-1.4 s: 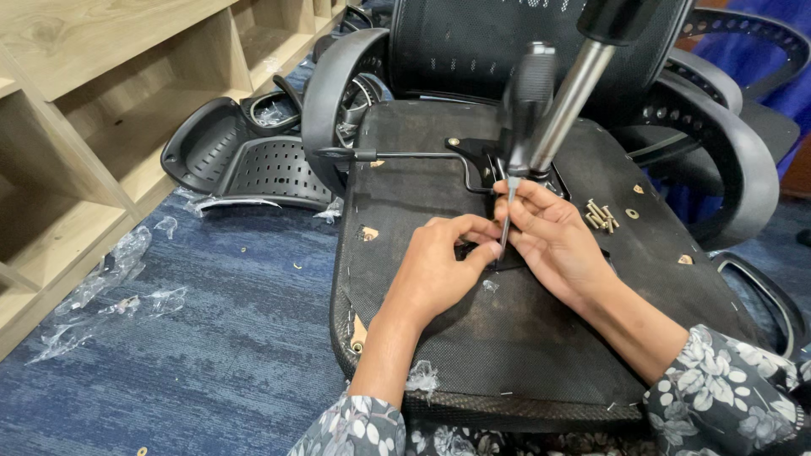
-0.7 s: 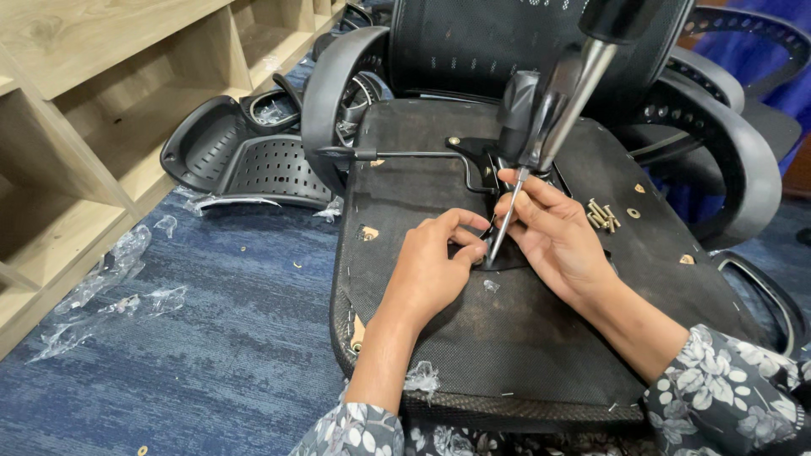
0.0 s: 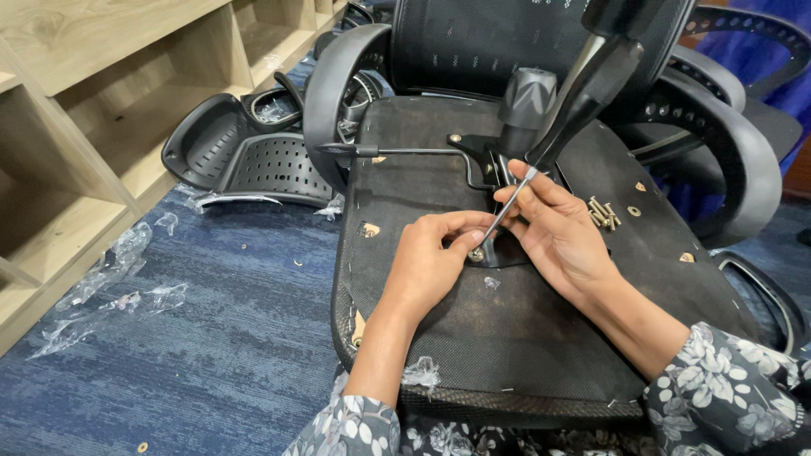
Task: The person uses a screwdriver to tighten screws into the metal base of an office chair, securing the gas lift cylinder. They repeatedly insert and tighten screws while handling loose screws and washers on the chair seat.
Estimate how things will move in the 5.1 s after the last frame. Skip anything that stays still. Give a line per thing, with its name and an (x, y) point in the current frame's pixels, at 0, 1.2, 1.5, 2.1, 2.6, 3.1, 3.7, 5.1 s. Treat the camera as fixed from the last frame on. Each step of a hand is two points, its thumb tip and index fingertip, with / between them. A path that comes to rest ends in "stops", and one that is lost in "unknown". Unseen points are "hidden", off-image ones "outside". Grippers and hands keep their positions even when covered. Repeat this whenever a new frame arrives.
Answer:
black-handled screwdriver: (542, 155) (530, 148) (530, 150) (533, 149) (532, 153) (526, 151) (497, 152) (533, 150)
left hand: (481, 232)/(492, 217) (485, 239)/(486, 228) (483, 239)/(490, 226) (481, 242)/(482, 235) (488, 246)/(482, 237) (490, 241)/(499, 230) (483, 242)/(484, 236) (487, 240)/(499, 232)
right hand: (529, 192)/(510, 168) (509, 211)/(506, 196) (510, 208)/(502, 201) (515, 204)/(506, 188) (516, 203)/(500, 198) (511, 204)/(490, 193) (498, 218)/(493, 202) (506, 204)/(484, 181)

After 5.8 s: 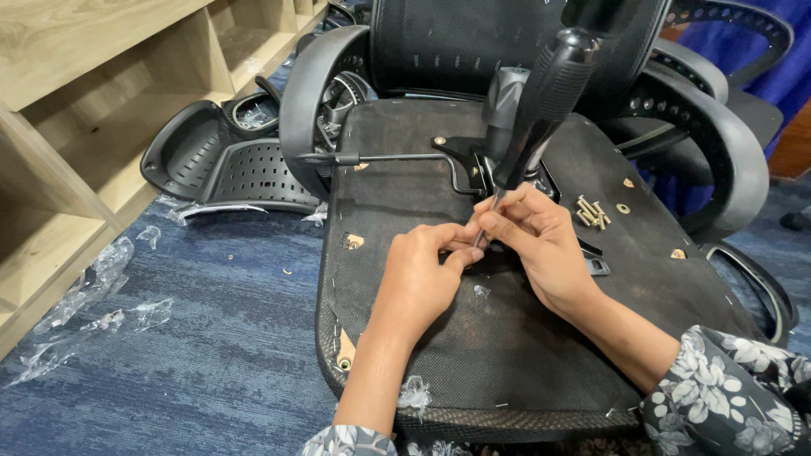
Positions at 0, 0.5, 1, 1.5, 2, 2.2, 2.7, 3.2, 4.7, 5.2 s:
black-handled screwdriver: (514, 158) (531, 154) (528, 159) (514, 153) (509, 159) (521, 165) (521, 150) (460, 147) (519, 133) (523, 141)
right hand: (491, 218)/(487, 217) (499, 207)/(479, 203) (499, 210)/(470, 191) (497, 209)/(474, 186) (480, 228)/(467, 210) (487, 226)/(490, 204) (491, 214)/(481, 208) (485, 172)/(476, 116) (550, 114)/(544, 16) (559, 107)/(556, 10)

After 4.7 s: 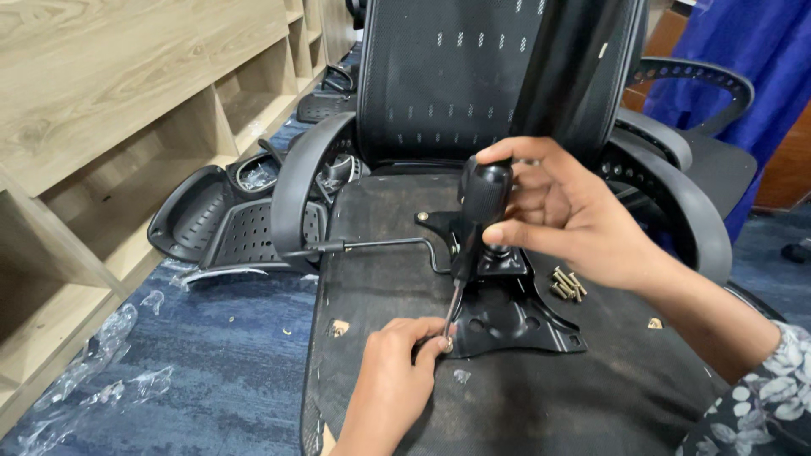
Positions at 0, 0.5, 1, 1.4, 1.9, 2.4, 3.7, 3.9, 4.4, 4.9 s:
left hand: (442, 337)/(446, 326) (441, 329)/(448, 315) (442, 329)/(452, 320) (444, 340)/(455, 324) (450, 344)/(450, 332) (455, 345)/(452, 336) (461, 357)/(436, 355) (466, 360)/(432, 355) (448, 353)/(457, 334) (452, 352)/(444, 322)
right hand: (495, 236)/(481, 157) (503, 228)/(492, 150) (499, 230)/(501, 153) (477, 235)/(521, 166) (495, 216)/(479, 134) (488, 220)/(480, 170) (504, 204)/(517, 190) (494, 206)/(525, 191) (490, 218)/(501, 178) (490, 219)/(505, 179)

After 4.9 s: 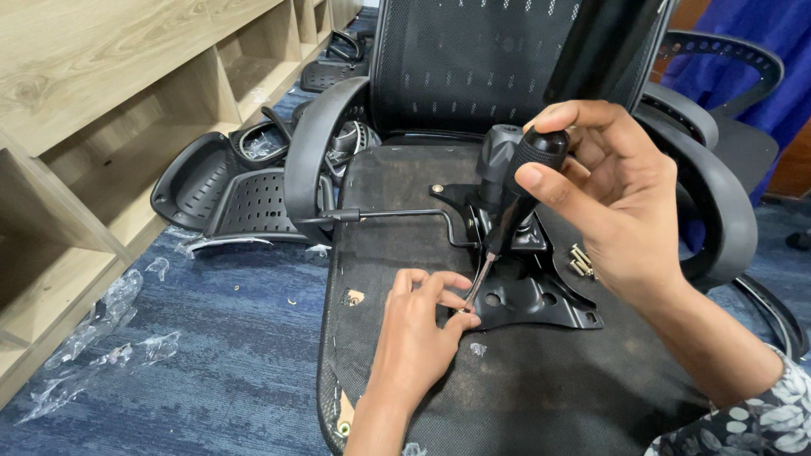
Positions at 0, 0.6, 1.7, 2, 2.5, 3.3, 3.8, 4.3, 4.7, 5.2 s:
black-handled screwdriver: (504, 225) (504, 224) (504, 227) (510, 227) (523, 224) (539, 232) (537, 233) (525, 246) (536, 248) (613, 248)
left hand: (470, 319)/(463, 289) (487, 327)/(467, 292) (479, 321)/(475, 307) (478, 335)/(479, 311) (465, 322)/(472, 305) (469, 321)/(466, 307) (467, 324)/(478, 294) (468, 332)/(483, 307) (469, 319)/(475, 300) (464, 307)/(472, 282)
right hand: (528, 178)/(548, 135) (549, 167)/(544, 125) (530, 176)/(537, 126) (539, 175)/(546, 123) (581, 171)/(574, 110) (606, 177)/(609, 122) (597, 181)/(624, 145) (583, 198)/(587, 139) (587, 191)/(587, 147) (672, 156)/(654, 147)

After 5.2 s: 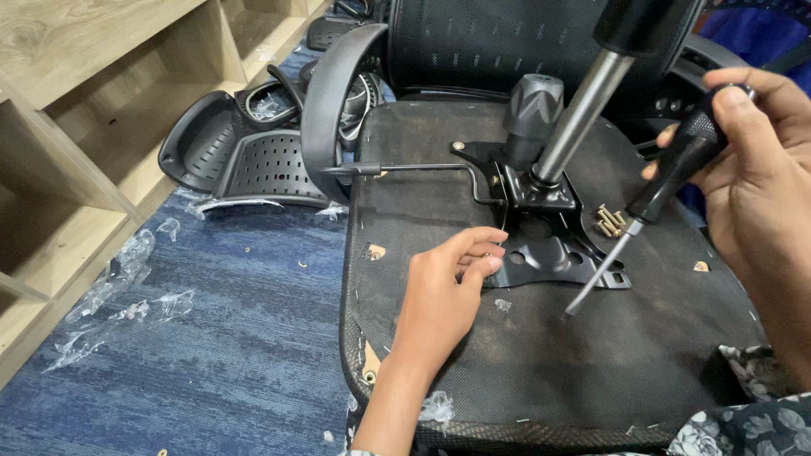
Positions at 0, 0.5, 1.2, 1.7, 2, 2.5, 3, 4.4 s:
black-handled screwdriver: (654, 198) (667, 292) (731, 279) (742, 269) (734, 274) (725, 266) (790, 197) (733, 153)
brass screw: (489, 257) (554, 249) (617, 228) hidden hidden hidden hidden hidden
brass washer: hidden hidden (619, 232) hidden hidden hidden hidden (599, 246)
left hand: (490, 259)/(499, 233) (549, 252)/(535, 210) (600, 243)/(623, 213) (629, 248)/(654, 191) (626, 248)/(649, 192) (623, 232)/(632, 216) (617, 219)/(624, 208) (598, 198)/(606, 182)
right hand: (734, 92)/(713, 84) (565, 250)/(544, 225) (624, 232)/(627, 229) (645, 234)/(646, 232) (642, 231)/(644, 237) (641, 223)/(643, 222) outside outside

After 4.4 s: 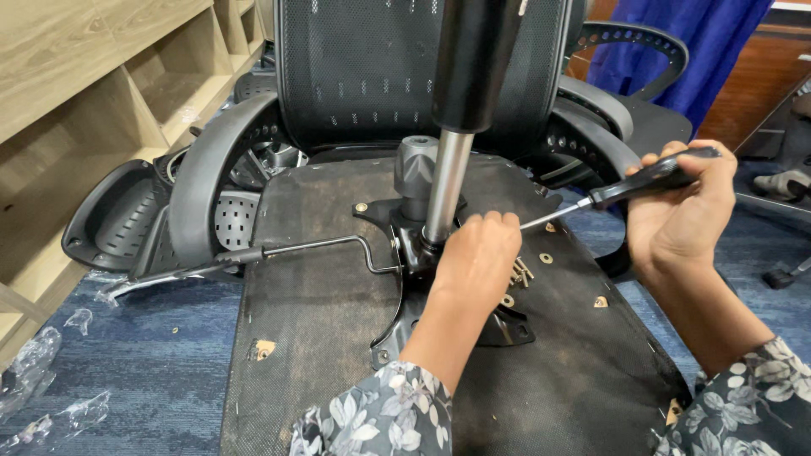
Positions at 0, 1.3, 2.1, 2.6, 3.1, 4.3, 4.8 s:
black-handled screwdriver: (611, 194) (577, 211) (583, 211) (577, 212) (574, 206) (569, 222) (607, 201)
left hand: (497, 249)/(501, 233) (491, 282)/(487, 250) (494, 282)/(491, 257) (483, 272)/(479, 262) (490, 281)/(484, 259) (554, 312)/(561, 302) (516, 280)/(503, 276)
right hand: (689, 156)/(695, 147) (618, 196)/(625, 172) (623, 198)/(632, 173) (612, 198)/(614, 181) (615, 197)/(608, 175) (615, 211)/(602, 194) (668, 173)/(661, 163)

